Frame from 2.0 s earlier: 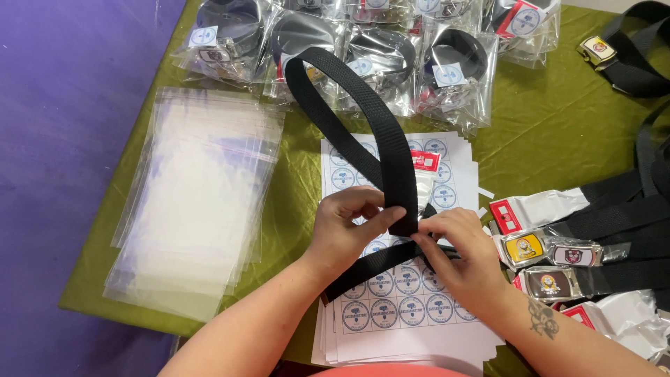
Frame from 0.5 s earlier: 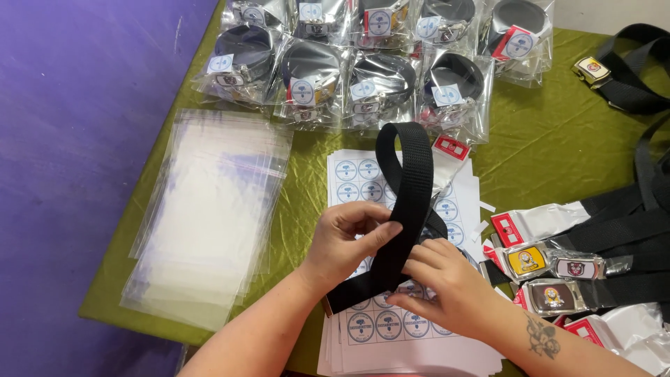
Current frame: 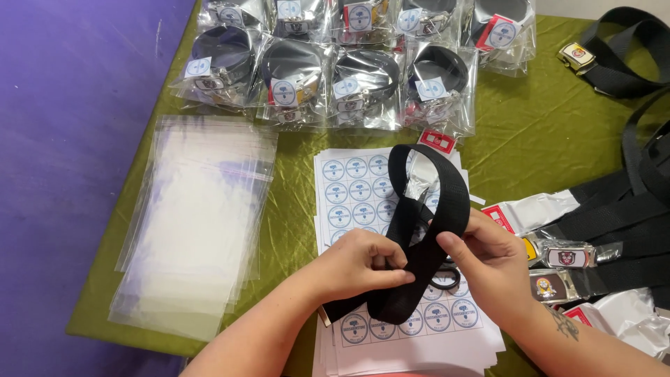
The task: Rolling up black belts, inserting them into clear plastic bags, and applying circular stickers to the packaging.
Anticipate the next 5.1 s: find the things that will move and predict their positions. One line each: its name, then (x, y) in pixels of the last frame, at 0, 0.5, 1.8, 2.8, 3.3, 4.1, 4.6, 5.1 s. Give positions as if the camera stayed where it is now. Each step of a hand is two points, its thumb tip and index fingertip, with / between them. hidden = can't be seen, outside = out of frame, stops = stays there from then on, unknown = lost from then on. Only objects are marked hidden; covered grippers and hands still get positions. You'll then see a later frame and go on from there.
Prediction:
black belt with yellow buckle and red tag: (431, 246) (399, 244) (381, 243) (392, 249) (374, 250) (379, 255) (375, 261) (378, 268)
left hand: (411, 280)/(399, 279) (392, 236)/(382, 237) (375, 218)/(365, 221) (389, 227)/(378, 242) (370, 216)/(375, 214) (372, 217)/(359, 233) (370, 218)/(345, 240) (379, 231)/(372, 234)
right hand: (441, 238)/(436, 234) (402, 267)/(406, 262) (392, 280)/(397, 275) (395, 274)/(419, 283) (381, 303)/(386, 300) (389, 270)/(395, 269) (384, 275)/(402, 275) (392, 268)/(394, 263)

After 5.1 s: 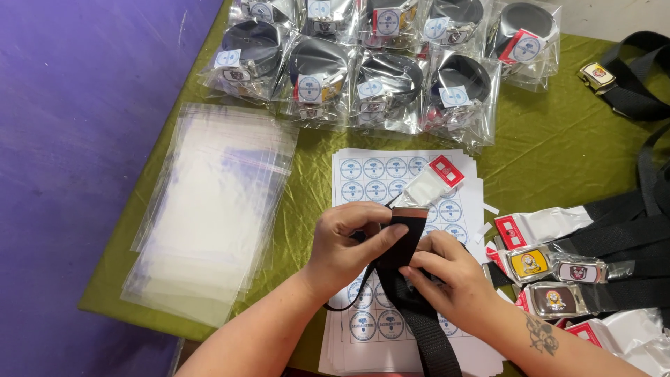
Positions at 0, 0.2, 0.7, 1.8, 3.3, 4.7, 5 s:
black belt with yellow buckle and red tag: (396, 267) (394, 267) (415, 271) (425, 247) (449, 271) (455, 235) (438, 232)
left hand: (402, 229)/(394, 232) (398, 225)/(392, 227) (423, 247)/(412, 245) (430, 256)/(434, 229) (435, 293)/(433, 250) (427, 251)/(432, 228) (403, 239)/(413, 224)
right hand: (407, 269)/(410, 264) (405, 271)/(409, 265) (443, 253)/(439, 251) (450, 222)/(445, 215) (465, 226)/(454, 216) (450, 245)/(451, 241) (432, 249)/(437, 243)

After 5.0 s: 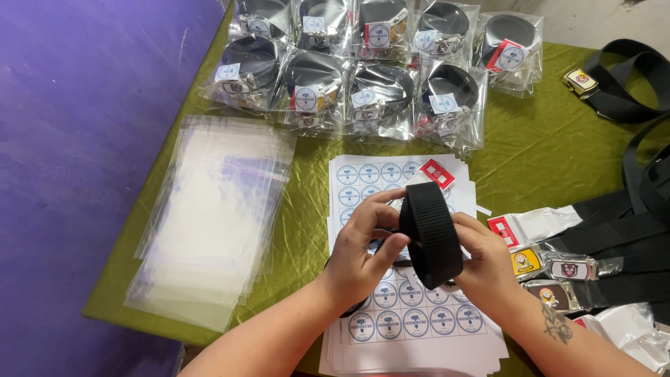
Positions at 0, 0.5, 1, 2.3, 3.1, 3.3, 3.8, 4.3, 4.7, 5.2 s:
black belt with yellow buckle and red tag: (430, 232) (422, 222) (424, 225) (418, 215) (444, 265) (451, 260) (405, 212) (407, 228) (417, 225) (422, 222)
left hand: (395, 238)/(405, 225) (415, 247)/(407, 202) (418, 253)/(414, 219) (406, 233)/(403, 196) (424, 264)/(431, 255) (428, 275)/(435, 261) (401, 226)/(407, 214) (403, 234)/(412, 225) (415, 244)/(415, 232) (418, 248)/(414, 234)
right hand: (426, 250)/(431, 245) (438, 241)/(435, 230) (440, 240)/(427, 233) (433, 247)/(434, 222) (459, 281)/(439, 238) (485, 253)/(452, 242) (432, 252)/(436, 224) (414, 260)/(415, 257) (425, 252)/(425, 255) (459, 226)/(438, 233)

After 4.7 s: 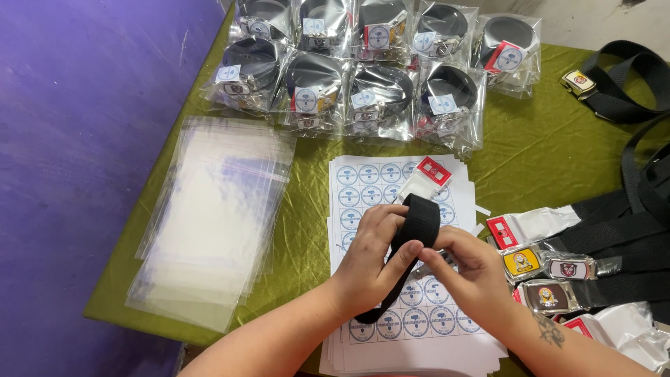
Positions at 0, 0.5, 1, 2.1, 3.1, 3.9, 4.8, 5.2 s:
black belt with yellow buckle and red tag: (417, 225) (421, 222) (429, 220) (402, 218) (404, 223) (426, 218) (397, 206) (408, 200)
left hand: (414, 243)/(414, 232) (417, 248)/(414, 234) (424, 252)/(419, 230) (407, 234)/(397, 233) (397, 224)/(393, 187) (411, 249)/(417, 223) (392, 204)/(395, 201) (412, 230)/(406, 202)
right hand: (425, 252)/(424, 255) (458, 226)/(437, 233) (460, 215)/(443, 222) (407, 253)/(408, 247) (404, 255)/(402, 211) (450, 201)/(432, 215) (412, 243)/(414, 221) (421, 232)/(425, 209)

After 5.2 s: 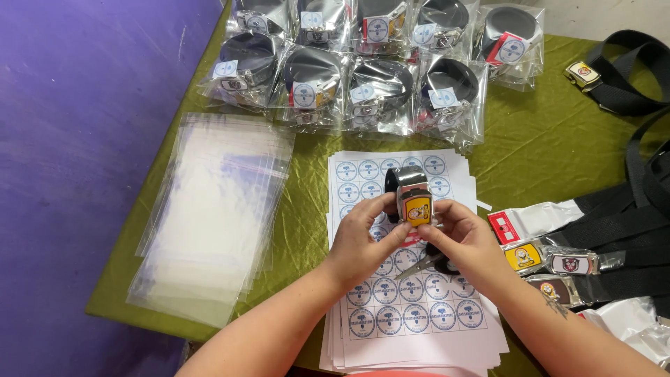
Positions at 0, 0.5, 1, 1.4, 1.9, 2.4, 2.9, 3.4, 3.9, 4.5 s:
black belt with yellow buckle and red tag: (408, 196) (411, 199) (433, 191) (431, 190) (428, 189) (433, 187) (428, 192) (437, 189) (420, 203) (418, 204)
clear plastic bag: hidden hidden hidden hidden (219, 205) (243, 180) (335, 205) (332, 204) (323, 206) (322, 207)
left hand: (412, 226)/(406, 197) (398, 233)/(405, 204) (393, 224)/(394, 188) (379, 204)/(379, 177) (240, 168)/(212, 153) (265, 159)/(253, 131) (409, 232)/(391, 181) (375, 209)/(370, 213) (358, 208)/(360, 198) (360, 215)/(360, 203)
right hand: (421, 228)/(426, 204) (419, 228)/(411, 205) (434, 221)/(432, 198) (431, 225)/(428, 197) (425, 221)/(424, 197) (429, 219)/(428, 199) (425, 227)/(423, 209) (431, 224)/(431, 205) (422, 236)/(417, 217) (423, 238)/(417, 218)

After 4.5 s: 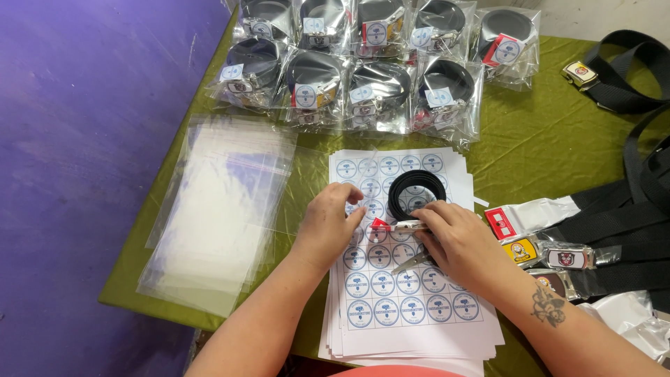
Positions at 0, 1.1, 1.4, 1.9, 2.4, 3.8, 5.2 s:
black belt with yellow buckle and red tag: (416, 200) (408, 201) (407, 202) (431, 182) (397, 237) (413, 206) (418, 202)
clear plastic bag: (322, 203) (403, 183) (370, 168) (324, 116) (358, 154) (388, 171) (382, 177)
left hand: (359, 211)/(359, 200) (356, 187)/(369, 177) (318, 172)/(323, 160) (279, 163)/(289, 133) (342, 186)/(359, 157) (380, 217)/(403, 184) (400, 216)/(414, 194)
right hand: (420, 233)/(414, 214) (414, 236)/(409, 216) (412, 236)/(408, 217) (427, 217)/(427, 197) (414, 274)/(404, 255) (417, 238)/(416, 215) (412, 224)/(420, 210)

